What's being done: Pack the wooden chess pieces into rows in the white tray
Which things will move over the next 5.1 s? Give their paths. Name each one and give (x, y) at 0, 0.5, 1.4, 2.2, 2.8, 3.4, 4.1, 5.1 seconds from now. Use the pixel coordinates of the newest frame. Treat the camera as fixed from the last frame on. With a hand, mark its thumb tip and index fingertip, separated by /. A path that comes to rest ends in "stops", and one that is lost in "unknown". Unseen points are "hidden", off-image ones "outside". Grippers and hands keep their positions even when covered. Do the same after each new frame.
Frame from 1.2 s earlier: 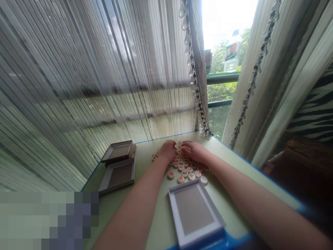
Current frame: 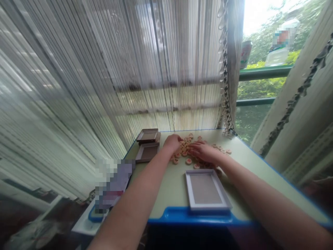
left hand: (178, 144)/(181, 141) (185, 151)/(186, 151) (183, 151)/(184, 152) (185, 152)/(185, 154) (187, 148)/(184, 146) (185, 148)/(186, 148) (180, 147)/(183, 145) (180, 148)/(177, 149)
right hand: (190, 151)/(187, 147) (188, 154)/(186, 151) (188, 155)/(187, 158) (193, 150)/(191, 152) (189, 154)/(185, 150) (189, 156)/(184, 151) (190, 153)/(187, 150) (190, 153)/(188, 154)

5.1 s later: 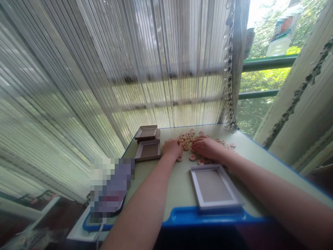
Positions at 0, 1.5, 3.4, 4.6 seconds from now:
left hand: (182, 144)/(179, 145) (181, 146)/(180, 146) (176, 152)/(176, 150) (178, 150)/(176, 147)
right hand: (194, 149)/(191, 150) (196, 148)/(195, 150) (195, 148)/(194, 150) (197, 142)/(194, 142)

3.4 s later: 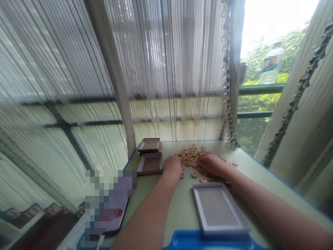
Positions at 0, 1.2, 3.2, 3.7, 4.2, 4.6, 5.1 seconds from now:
right hand: (198, 163)/(197, 165) (200, 157)/(197, 156) unknown

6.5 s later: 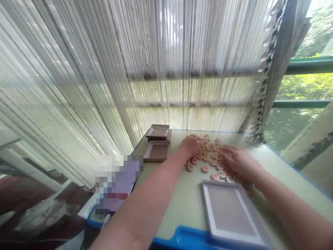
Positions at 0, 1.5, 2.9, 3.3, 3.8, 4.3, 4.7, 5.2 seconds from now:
left hand: (199, 144)/(199, 142) (201, 147)/(204, 145) (207, 147)/(206, 147) (203, 146)/(206, 147) (193, 137)/(199, 135) (186, 150)/(190, 146) (185, 149)/(188, 149) (186, 148)/(186, 149)
right hand: (219, 154)/(219, 151) (216, 154)/(213, 150) (218, 154)/(216, 151) (217, 154)/(215, 152) (217, 154)/(216, 152) (215, 157)/(212, 155) (217, 154)/(219, 150) (233, 155)/(236, 160)

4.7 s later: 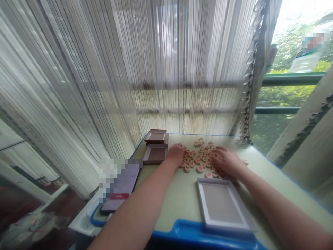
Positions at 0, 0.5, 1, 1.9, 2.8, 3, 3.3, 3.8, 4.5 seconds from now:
round wooden chess piece: (245, 162) hidden hidden (233, 153) (231, 152) (232, 153) hidden hidden hidden
left hand: (182, 151)/(185, 152) (183, 151)/(184, 152) (184, 148)/(182, 150) (177, 151)/(182, 148) (183, 152)/(183, 151) (184, 152)/(184, 152) (183, 151)/(184, 149) (182, 147)/(185, 146) (195, 141)/(196, 141)
right hand: (212, 155)/(213, 151) (225, 155)/(229, 160) (236, 157)/(229, 153) (234, 155)/(230, 153) (233, 153)/(229, 152) (233, 153)/(229, 152) (231, 151)/(228, 151) (225, 150)/(224, 150) (225, 148)/(226, 152)

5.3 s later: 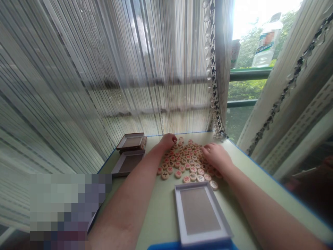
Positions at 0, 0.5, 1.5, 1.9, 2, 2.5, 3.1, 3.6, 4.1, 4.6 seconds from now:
pile of round wooden chess pieces: (187, 161) (187, 161) (187, 161) (187, 161) (187, 161) (187, 161) (187, 161) (194, 161) (194, 163) (189, 162)
left hand: (174, 143)/(176, 141) (180, 142)/(182, 142) (185, 144)/(184, 144) (183, 143)/(184, 141) (183, 143)/(184, 141) (180, 143)/(183, 144) (184, 142)/(183, 142) (188, 136)/(183, 139) (198, 158)/(187, 148) (186, 176)/(178, 156)
right hand: (202, 147)/(204, 150) (202, 148)/(203, 150) (202, 148)/(204, 151) (202, 148)/(204, 151) (202, 148)/(204, 151) (205, 152)/(209, 148) (226, 184)/(216, 161) (219, 168)/(213, 153) (208, 177)/(201, 170) (198, 178)/(195, 170)

